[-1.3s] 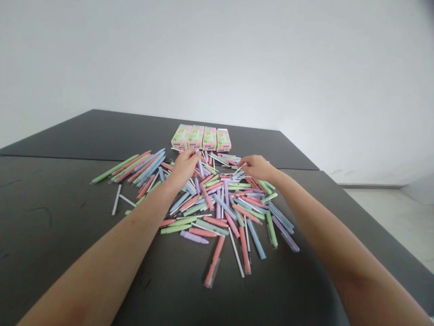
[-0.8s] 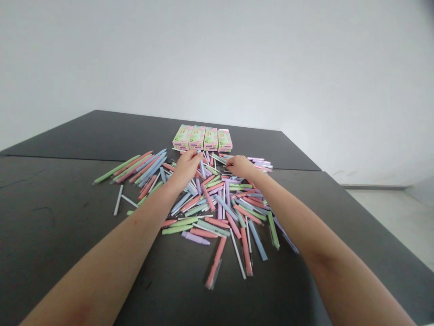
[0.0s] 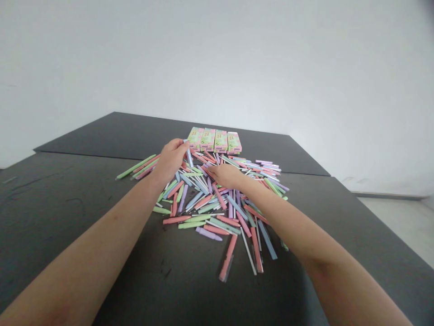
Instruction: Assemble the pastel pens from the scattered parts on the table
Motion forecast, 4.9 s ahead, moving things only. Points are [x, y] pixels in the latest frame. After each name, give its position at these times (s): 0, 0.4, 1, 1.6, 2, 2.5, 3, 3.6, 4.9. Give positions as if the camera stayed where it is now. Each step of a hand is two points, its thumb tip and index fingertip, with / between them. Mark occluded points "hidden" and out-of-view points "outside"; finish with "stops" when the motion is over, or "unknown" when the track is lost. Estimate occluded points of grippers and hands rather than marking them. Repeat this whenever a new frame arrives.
blue pen barrel with tapered tip: [189, 157] [179, 161] [178, 162] [182, 164] [183, 166] [184, 167] [185, 168] [186, 169] [188, 172]
left hand: [191, 144]/[190, 149] [179, 149]/[181, 154] [180, 149]/[181, 154] [184, 153]/[186, 157] [187, 154]/[188, 159] [187, 156]/[189, 161] [188, 157]/[188, 163] [190, 158]/[190, 164] [192, 160]/[191, 167]
right hand: [213, 174]/[204, 168] [217, 179]/[210, 173] [208, 194]/[204, 191] [222, 181]/[215, 187] [226, 194]/[217, 196] [241, 185]/[232, 185] [241, 198]/[234, 201] [244, 194]/[233, 193] [227, 191]/[227, 192]

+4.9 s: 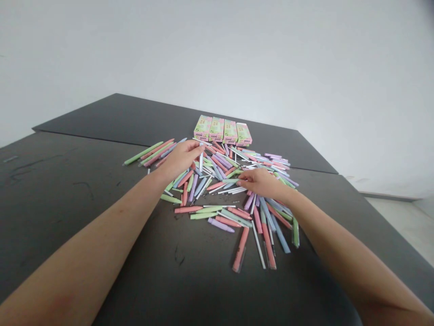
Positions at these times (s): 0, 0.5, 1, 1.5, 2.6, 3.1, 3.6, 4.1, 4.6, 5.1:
blue pen barrel with tapered tip: [201, 160] [201, 160] [202, 161] [200, 158] [188, 149] [186, 149] [188, 150] [190, 151] [216, 164] [236, 170]
left hand: [206, 149]/[204, 155] [206, 149]/[205, 155] [206, 149]/[205, 155] [204, 147]/[203, 153] [189, 137]/[191, 141] [188, 136]/[190, 140] [191, 138]/[192, 142] [193, 139]/[194, 144] [222, 155]/[223, 159] [246, 164]/[245, 166]
right hand: [240, 182]/[239, 184] [237, 223]/[237, 210] [243, 195]/[240, 192] [230, 170]/[220, 169] [238, 165]/[232, 167] [230, 175]/[227, 177] [244, 175]/[239, 174] [231, 183]/[231, 185] [237, 170]/[242, 177] [249, 169]/[247, 172]

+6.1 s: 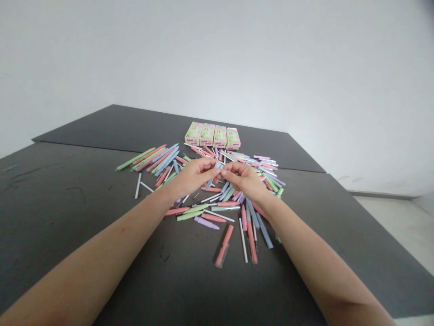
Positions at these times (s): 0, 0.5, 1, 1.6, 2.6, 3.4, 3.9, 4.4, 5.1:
blue pen barrel with tapered tip: [214, 175] [214, 176] [214, 181] [212, 181] [206, 184] [204, 175] [204, 175] [203, 181] [206, 184]
white ink refill: [211, 197] [211, 197] [211, 197] [211, 197] [211, 197] [207, 199] [209, 198] [229, 163] [223, 167]
left hand: [221, 171]/[220, 175] [220, 167]/[222, 172] [224, 175]/[223, 183] [224, 174]/[220, 185] [221, 172]/[218, 182] [214, 163]/[213, 173] [212, 162]/[212, 172] [215, 169]/[214, 178] [219, 175]/[215, 185]
right hand: [221, 171]/[222, 176] [229, 165]/[224, 159] [231, 160]/[231, 156] [225, 167]/[225, 163] unknown

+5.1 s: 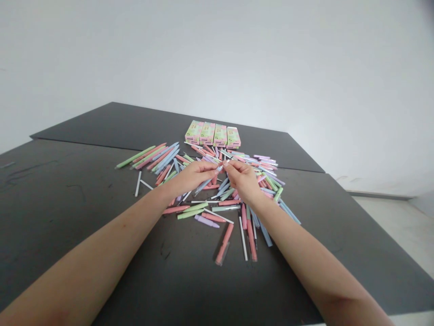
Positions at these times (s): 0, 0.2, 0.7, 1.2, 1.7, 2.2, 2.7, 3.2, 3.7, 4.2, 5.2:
blue pen barrel with tapered tip: [207, 182] [206, 183] [201, 176] [198, 176] [197, 175] [200, 174] [200, 175] [205, 181] stops
white ink refill: [224, 166] [222, 167] [213, 156] [211, 155] [209, 153] [213, 154] [214, 155] [222, 164] stops
left hand: [220, 174]/[216, 183] [219, 174]/[214, 185] [212, 163]/[210, 171] [211, 162]/[208, 170] [212, 161]/[207, 170] [211, 162]/[208, 172] [211, 164]/[209, 172] [217, 173]/[218, 179] stops

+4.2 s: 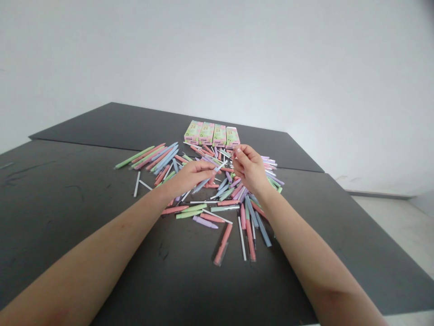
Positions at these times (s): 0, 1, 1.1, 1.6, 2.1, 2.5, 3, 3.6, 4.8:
blue pen upper barrel: hidden hidden [222, 191] [222, 191] [222, 191] [222, 191] [222, 191] [222, 190] [236, 150]
left hand: [216, 174]/[217, 181] [217, 174]/[218, 181] [217, 174]/[218, 181] [216, 174]/[216, 182] [216, 174]/[222, 174] [217, 174]/[223, 170] [213, 170]/[220, 166] [213, 170]/[220, 166] [216, 172]/[220, 174]
right hand: [236, 147]/[237, 154] [235, 148]/[236, 155] [235, 149]/[236, 156] [227, 155]/[229, 158] [228, 155]/[226, 158] [227, 156]/[224, 159] [223, 180]/[221, 183] [221, 190]/[217, 189] [244, 145]/[245, 148]

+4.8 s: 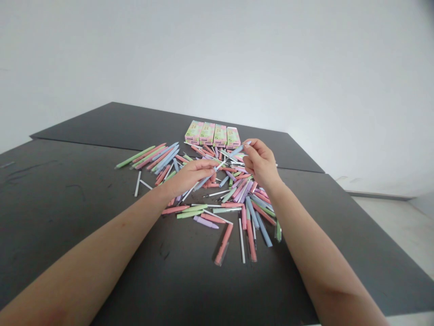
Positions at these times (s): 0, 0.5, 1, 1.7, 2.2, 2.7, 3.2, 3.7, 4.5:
blue pen barrel with tapered tip: [203, 181] [203, 182] [205, 177] [206, 172] stops
blue pen upper barrel: [237, 150] [226, 160] [223, 162] [220, 166] [221, 167] [222, 168] [223, 169] [223, 169] [226, 168]
right hand: [245, 145]/[246, 148] [231, 154]/[233, 156] [230, 157]/[230, 157] [226, 163]/[227, 166] [227, 163]/[227, 166] [226, 169]/[226, 165] [226, 163]/[229, 176] [226, 160]/[232, 179] [224, 173]/[225, 169]

